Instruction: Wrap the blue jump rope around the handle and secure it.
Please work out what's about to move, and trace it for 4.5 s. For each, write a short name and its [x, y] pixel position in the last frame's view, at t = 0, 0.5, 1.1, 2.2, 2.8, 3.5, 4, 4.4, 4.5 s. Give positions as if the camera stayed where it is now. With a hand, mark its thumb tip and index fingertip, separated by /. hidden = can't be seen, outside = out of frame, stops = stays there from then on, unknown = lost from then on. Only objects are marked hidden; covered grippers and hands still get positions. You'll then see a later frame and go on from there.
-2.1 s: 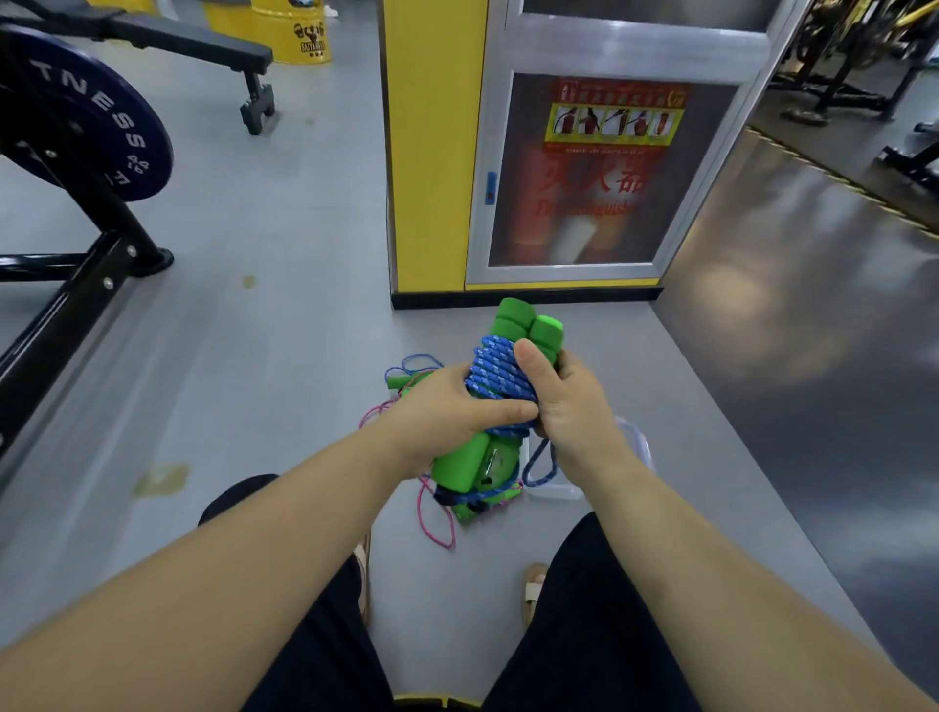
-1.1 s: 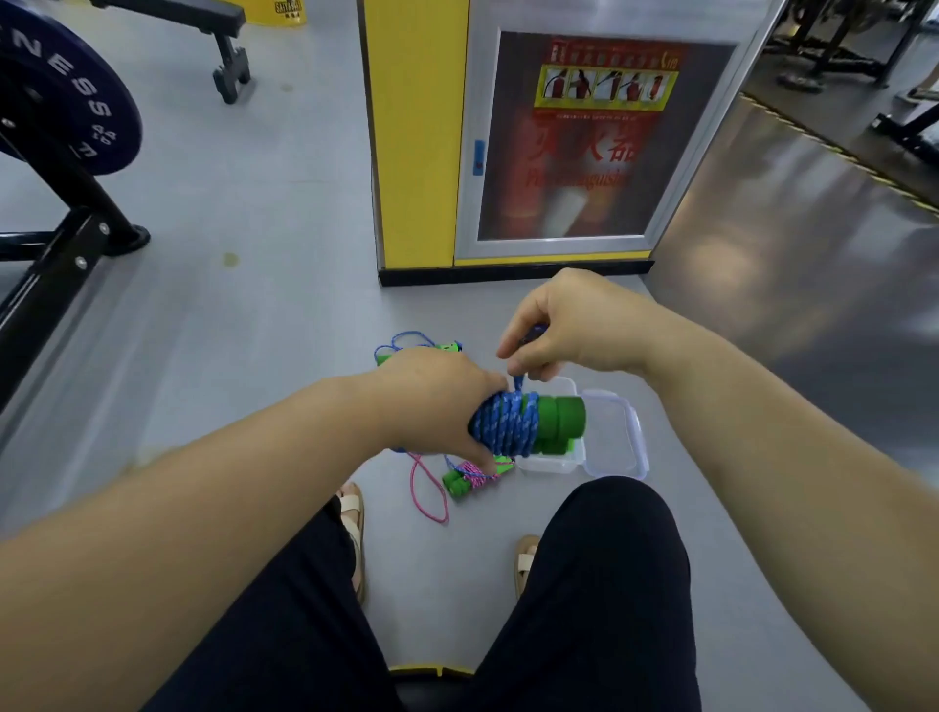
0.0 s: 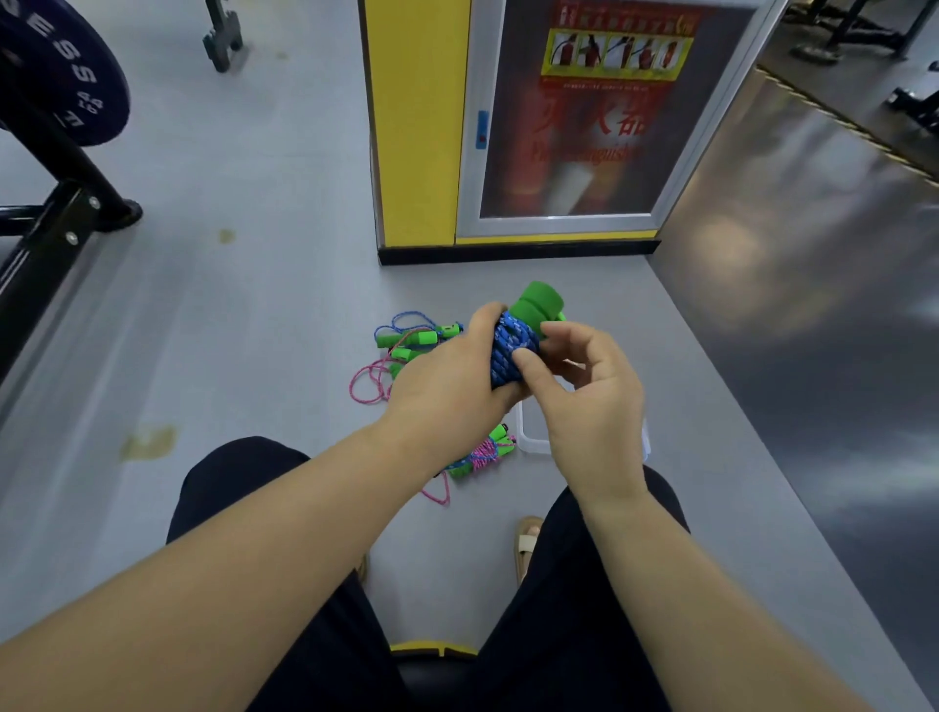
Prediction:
bundled blue jump rope with green handles: [508, 352] [497, 376] [498, 383] [505, 418] [497, 425] [492, 417] [494, 419] [494, 410] [491, 409]
left hand: [532, 360]/[502, 286] [526, 389]/[494, 310] [503, 393]/[479, 317] [515, 368]/[513, 348] [501, 379]/[506, 390] [497, 352]/[499, 366] [503, 360]/[496, 372] [506, 352]/[504, 364] [507, 352]/[502, 366]
right hand: [517, 349]/[537, 327] [516, 376]/[524, 357] [521, 385]/[530, 372] [527, 365]/[574, 354] [522, 373]/[536, 366] [509, 368]/[532, 351] [510, 365]/[527, 362] [512, 355]/[522, 351] [508, 357]/[512, 353]

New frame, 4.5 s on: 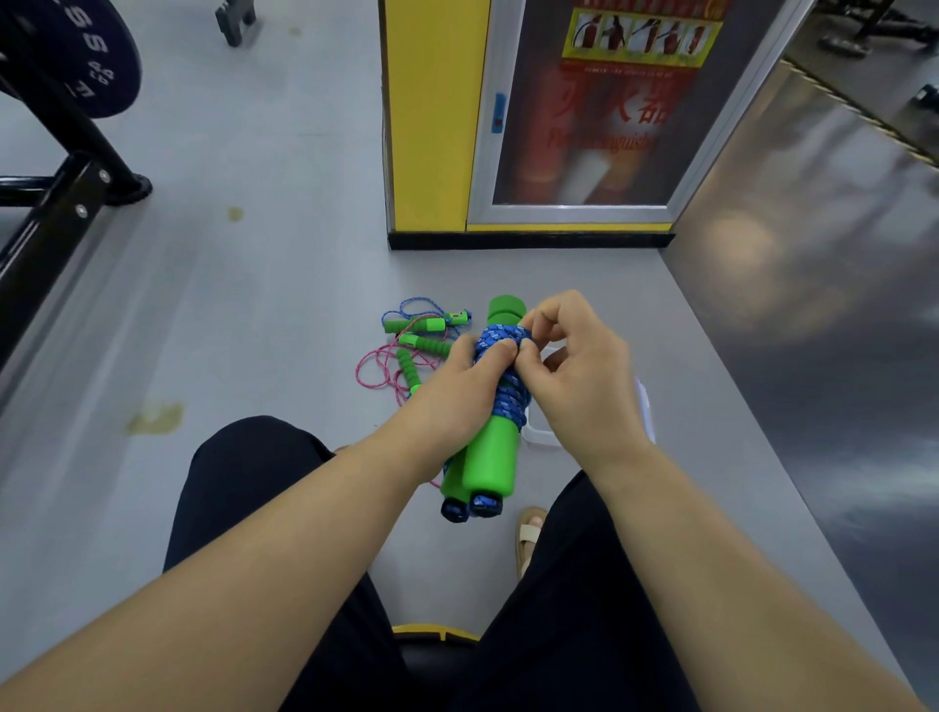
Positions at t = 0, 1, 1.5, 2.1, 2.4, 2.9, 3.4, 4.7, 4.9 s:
bundled blue jump rope with green handles: [506, 396] [484, 369] [489, 374] [493, 377] [487, 380] [494, 391] [468, 435] [480, 470] [486, 467]
left hand: [525, 338]/[518, 353] [514, 359]/[496, 334] [522, 382]/[507, 320] [554, 379]/[507, 352] [524, 395]/[495, 361] [531, 410]/[502, 383] [534, 417]/[514, 403] [536, 431]/[538, 436] [533, 431]/[540, 447]
right hand: [526, 344]/[531, 339] [516, 337]/[505, 346] [514, 381]/[503, 376] [515, 371]/[520, 379] [513, 381]/[507, 380] [530, 395]/[524, 390] [511, 384]/[512, 374] [519, 397]/[516, 385] [533, 378]/[548, 383]

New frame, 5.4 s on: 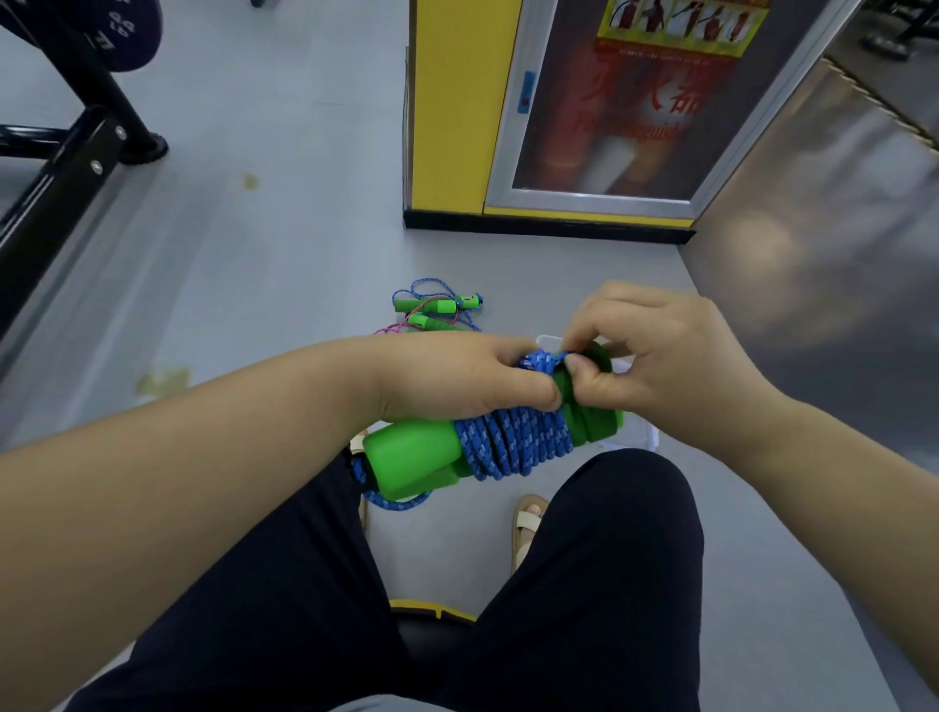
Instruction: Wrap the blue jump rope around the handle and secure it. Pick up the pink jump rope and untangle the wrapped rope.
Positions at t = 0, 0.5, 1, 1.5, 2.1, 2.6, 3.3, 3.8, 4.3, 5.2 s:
bundled blue jump rope with green handles: [499, 437] [486, 450] [484, 476] [486, 490] [510, 490] [500, 499] [510, 325] [497, 370] [517, 411] [515, 459]
left hand: [574, 405]/[564, 390] [562, 431]/[563, 401] [573, 451]/[555, 437] [578, 446]/[558, 433] [551, 482]/[539, 444] [525, 502]/[524, 458] [499, 407]/[487, 373] [508, 433]/[505, 428] [454, 432]/[451, 437] [393, 421]/[390, 428]
right hand: [573, 352]/[568, 355] [548, 365]/[556, 369] [543, 389]/[544, 396] [542, 395]/[542, 398] [548, 347]/[540, 376] [545, 344]/[534, 378] [515, 362]/[520, 376] [502, 407]/[498, 421] [520, 455]/[520, 456] [418, 378]/[430, 380]

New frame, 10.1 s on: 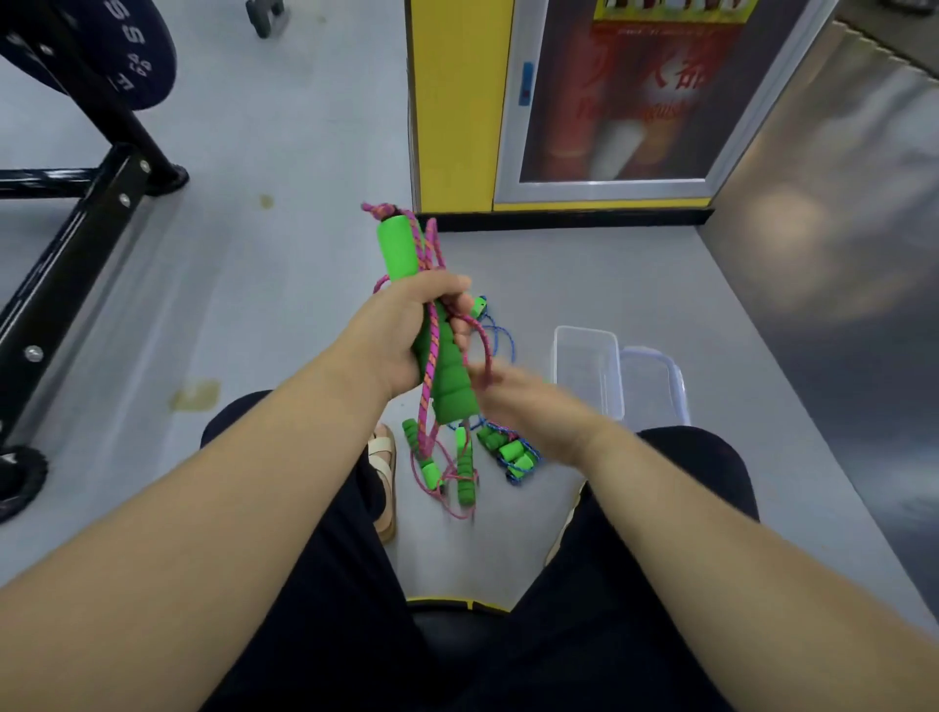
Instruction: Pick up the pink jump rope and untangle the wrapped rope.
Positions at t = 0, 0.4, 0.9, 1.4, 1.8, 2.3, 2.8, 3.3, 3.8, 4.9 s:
pink jump rope with green handles: [434, 330] [329, 327] [448, 327] [410, 319] [445, 339] [470, 332] [449, 338] [411, 382] [497, 379] [526, 382]
left hand: [469, 285]/[460, 296] [357, 296]/[347, 299] [488, 331]/[491, 332] [429, 290]/[422, 292] [487, 356]/[482, 346] [497, 351]/[493, 347] [485, 333]/[481, 350] [429, 402]/[420, 398] [496, 406]/[491, 361] [457, 388]/[453, 394]
right hand: [457, 394]/[443, 382] [544, 390]/[548, 418] [538, 207]/[518, 235] [463, 414]/[470, 429] [500, 309]/[498, 330] [520, 298]/[512, 321] [499, 398]/[512, 409] [522, 337]/[509, 299] [469, 371]/[485, 346] [554, 328]/[571, 315]

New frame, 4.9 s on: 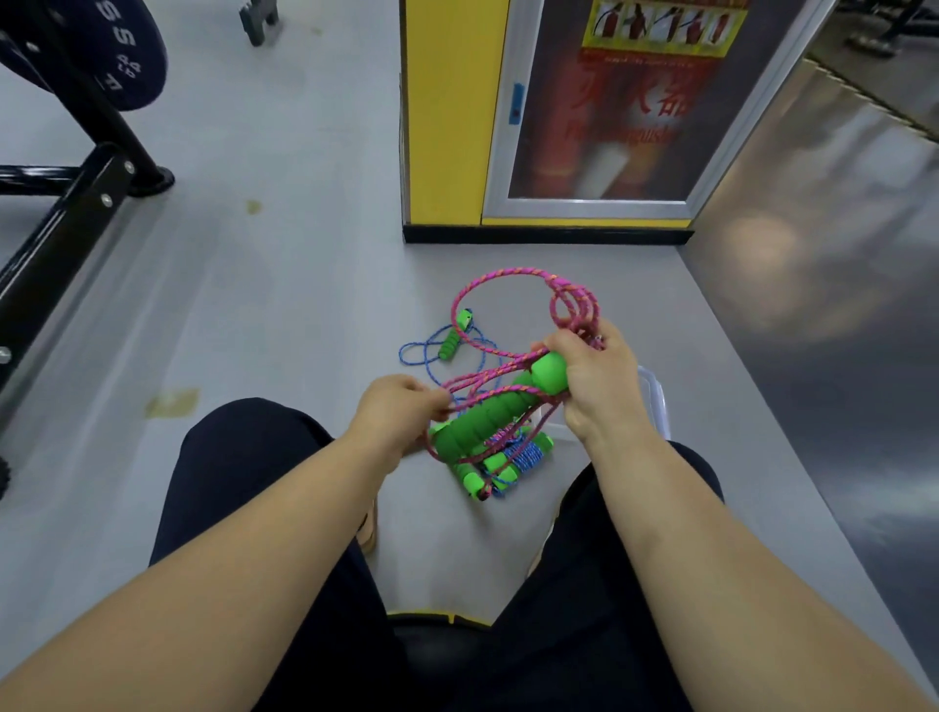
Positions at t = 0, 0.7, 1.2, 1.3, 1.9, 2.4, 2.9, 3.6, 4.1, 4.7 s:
pink jump rope with green handles: [514, 393] [580, 351] [498, 389] [489, 382] [351, 317] [444, 364] [303, 344] [436, 355] [440, 383] [462, 396]
left hand: [445, 398]/[441, 404] [416, 427]/[414, 405] [545, 421]/[496, 313] [515, 403]/[503, 367] [366, 283]/[373, 284] [473, 367]/[487, 361] [317, 331]/[310, 322] [453, 323]/[456, 325] [489, 390]/[457, 358] [482, 359]/[481, 362]
right hand: [542, 340]/[558, 328] [586, 329]/[582, 325] [492, 309]/[498, 307] [488, 294]/[489, 308] [520, 416]/[521, 438] [472, 334]/[486, 348] [546, 395]/[546, 419] [469, 366]/[482, 400] [518, 360]/[514, 386] [472, 390]/[473, 396]

